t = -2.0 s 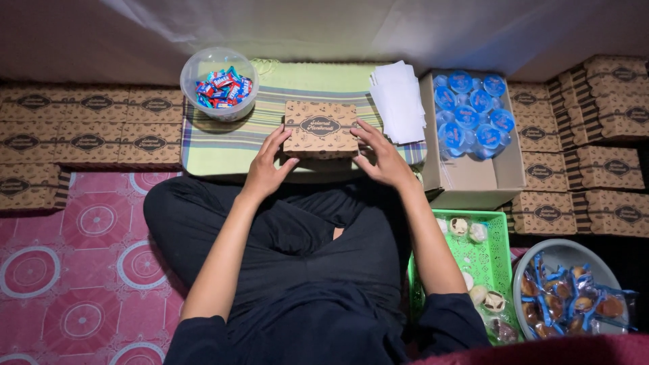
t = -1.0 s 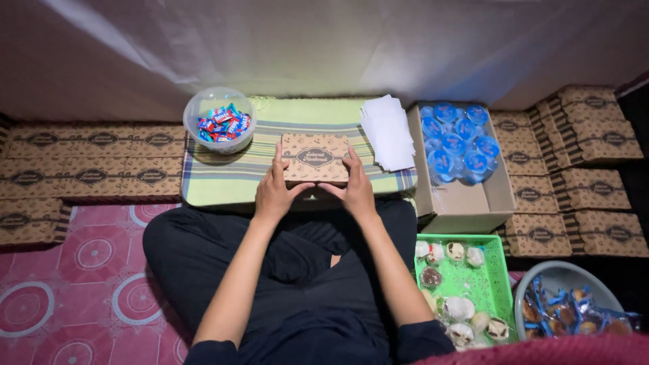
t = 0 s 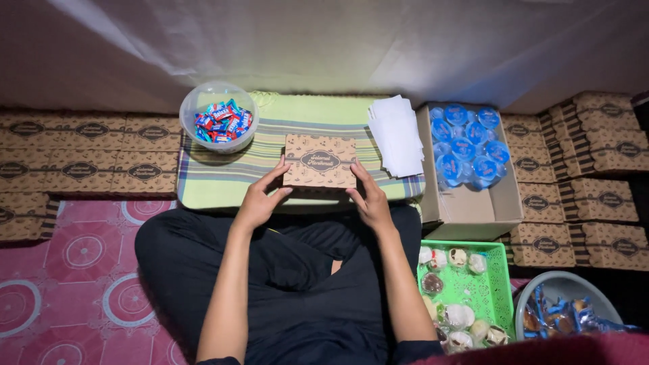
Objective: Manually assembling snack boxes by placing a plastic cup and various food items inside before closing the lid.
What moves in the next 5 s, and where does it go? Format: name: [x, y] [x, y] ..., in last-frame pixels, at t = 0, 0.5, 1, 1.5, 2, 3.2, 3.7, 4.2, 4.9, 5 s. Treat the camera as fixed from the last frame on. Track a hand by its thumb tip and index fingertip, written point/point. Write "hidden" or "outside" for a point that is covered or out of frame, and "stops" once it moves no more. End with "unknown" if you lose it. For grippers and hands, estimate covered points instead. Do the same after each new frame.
brown patterned cardboard snack box: [319, 161] [325, 157] [323, 159] [320, 163] [280, 180] [99, 243] [95, 243] [83, 237] [81, 230] [79, 225]
left hand: [292, 192]/[291, 166] [294, 171]/[293, 160] [282, 179]/[281, 159] [282, 187]/[259, 183] [271, 207]/[231, 199] [79, 260]/[70, 273] [126, 252]/[107, 244] [116, 248]/[98, 238] [118, 239]/[91, 229] [114, 234]/[90, 222]
right hand: [344, 189]/[350, 164] [352, 176]/[355, 160] [347, 173]/[356, 159] [340, 182]/[354, 165] [324, 213]/[325, 184] [316, 222]/[329, 187] stops

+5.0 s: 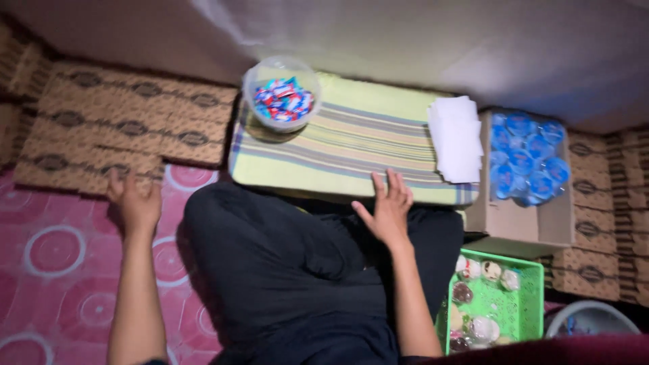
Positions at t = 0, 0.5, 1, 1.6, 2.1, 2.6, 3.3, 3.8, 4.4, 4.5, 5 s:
brown patterned cardboard snack box: [122, 170] [137, 165] stops
brown patterned cardboard snack box: outside outside outside outside outside outside outside outside [408, 178] [402, 183] [414, 194]
left hand: [157, 185]/[136, 169] [331, 187]/[338, 178] [352, 194]/[351, 177] [354, 191]/[354, 175] [349, 188]/[350, 170] [346, 189]/[347, 172] [347, 189]/[348, 172] [352, 192]/[353, 172] [362, 190]/[395, 191] [360, 193]/[391, 187] [352, 183]/[382, 181]
right hand: [355, 204]/[376, 173] [356, 198]/[373, 172] [357, 200]/[372, 173] [366, 200]/[378, 177] [620, 205]/[630, 200] outside outside outside [412, 229]/[430, 218] [404, 234]/[422, 221] [425, 236]/[451, 227]

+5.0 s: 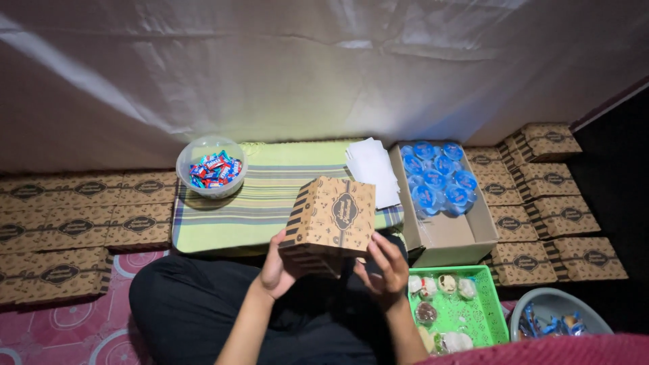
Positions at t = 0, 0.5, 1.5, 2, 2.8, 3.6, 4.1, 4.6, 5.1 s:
brown patterned cardboard snack box: [330, 223] [315, 227] [305, 189] [305, 182] [302, 186] [302, 188] [300, 190] [297, 192] [302, 186]
white paper napkin: hidden hidden hidden hidden hidden hidden [372, 175] [391, 180] [319, 204]
left hand: [283, 230]/[312, 223] [281, 201]/[298, 222] [276, 217]/[272, 200] [283, 211]/[271, 197] [274, 203]/[270, 186] [275, 204]/[270, 191] [270, 204]/[268, 190] [262, 202]/[264, 191] [323, 222]/[314, 212]
right hand: [356, 258]/[370, 243] [349, 183]/[332, 164] [327, 160]/[338, 131] [332, 201]/[339, 179] [335, 196]/[334, 185] [334, 196]/[333, 189] [369, 208]/[379, 197] [403, 196]/[402, 190] [349, 224]/[346, 220]

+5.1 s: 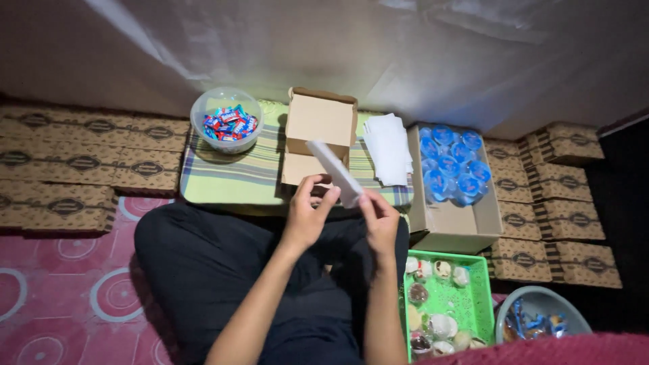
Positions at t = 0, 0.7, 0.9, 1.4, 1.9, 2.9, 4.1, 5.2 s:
white paper napkin: [336, 172] [323, 165] [329, 165] [332, 175] [333, 187] [327, 172] [308, 160] [311, 162]
left hand: [339, 190]/[330, 179] [332, 197]/[327, 198] [336, 197]/[331, 199] [334, 197]/[330, 197] [302, 193]/[300, 197] [310, 196]/[307, 195] [340, 193]/[319, 179] [325, 195]/[316, 191]
right hand: [363, 197]/[360, 193] [331, 208]/[335, 196] [334, 206]/[336, 196] [349, 200]/[346, 200] [362, 199]/[363, 193] [349, 173]/[351, 166] [326, 151]/[321, 144] [328, 185]/[331, 180]

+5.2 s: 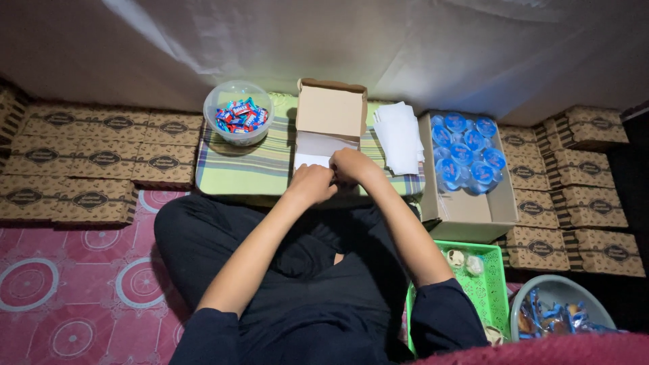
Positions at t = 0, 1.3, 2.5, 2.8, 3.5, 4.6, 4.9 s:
left hand: [334, 187]/[325, 184] [322, 164]/[318, 156] [325, 177]/[312, 148] [321, 173]/[311, 151] [310, 163]/[303, 148] [295, 165]/[296, 160] [295, 165]/[296, 160]
right hand: [337, 178]/[340, 173] [336, 155]/[332, 154] [335, 165]/[331, 154] [337, 162]/[331, 155] [362, 171]/[361, 164] [453, 187]/[457, 170] [442, 185]/[451, 165]

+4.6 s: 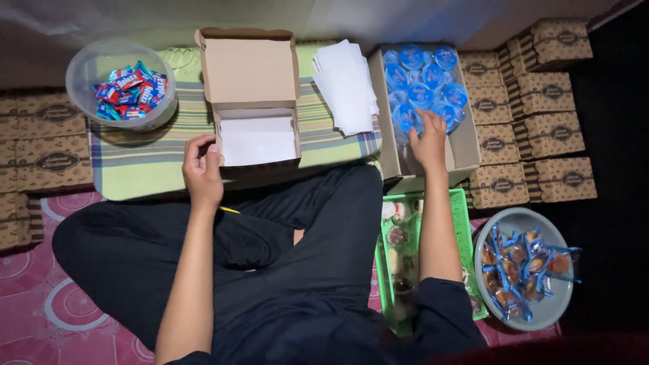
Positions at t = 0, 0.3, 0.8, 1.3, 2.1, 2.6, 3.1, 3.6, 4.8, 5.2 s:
brown patterned cardboard snack box: [255, 109] [255, 110] [253, 111] [250, 110] [244, 120] [244, 120] [244, 120] [246, 107] [250, 107] [253, 111]
plastic water cup with blue lid: [408, 121] [408, 119] [416, 116] [426, 107] [310, 168] [269, 169] [251, 155] [232, 137] [235, 136] [237, 138]
left hand: [216, 146]/[217, 138] [215, 145]/[217, 138] [214, 146]/[216, 138] [215, 144]/[213, 136] [269, 189]/[256, 158] [278, 185]/[258, 154] [268, 180]/[236, 150] [246, 169]/[204, 126] [243, 167]/[210, 126] [243, 174]/[211, 129]
right hand: [412, 131]/[415, 111] [400, 130]/[408, 105] [406, 129]/[424, 98] [413, 117]/[439, 88] [309, 190]/[317, 154] [279, 190]/[276, 180] [260, 151]/[256, 149] [241, 116]/[240, 108] [241, 117]/[238, 111] [328, 115]/[321, 109]

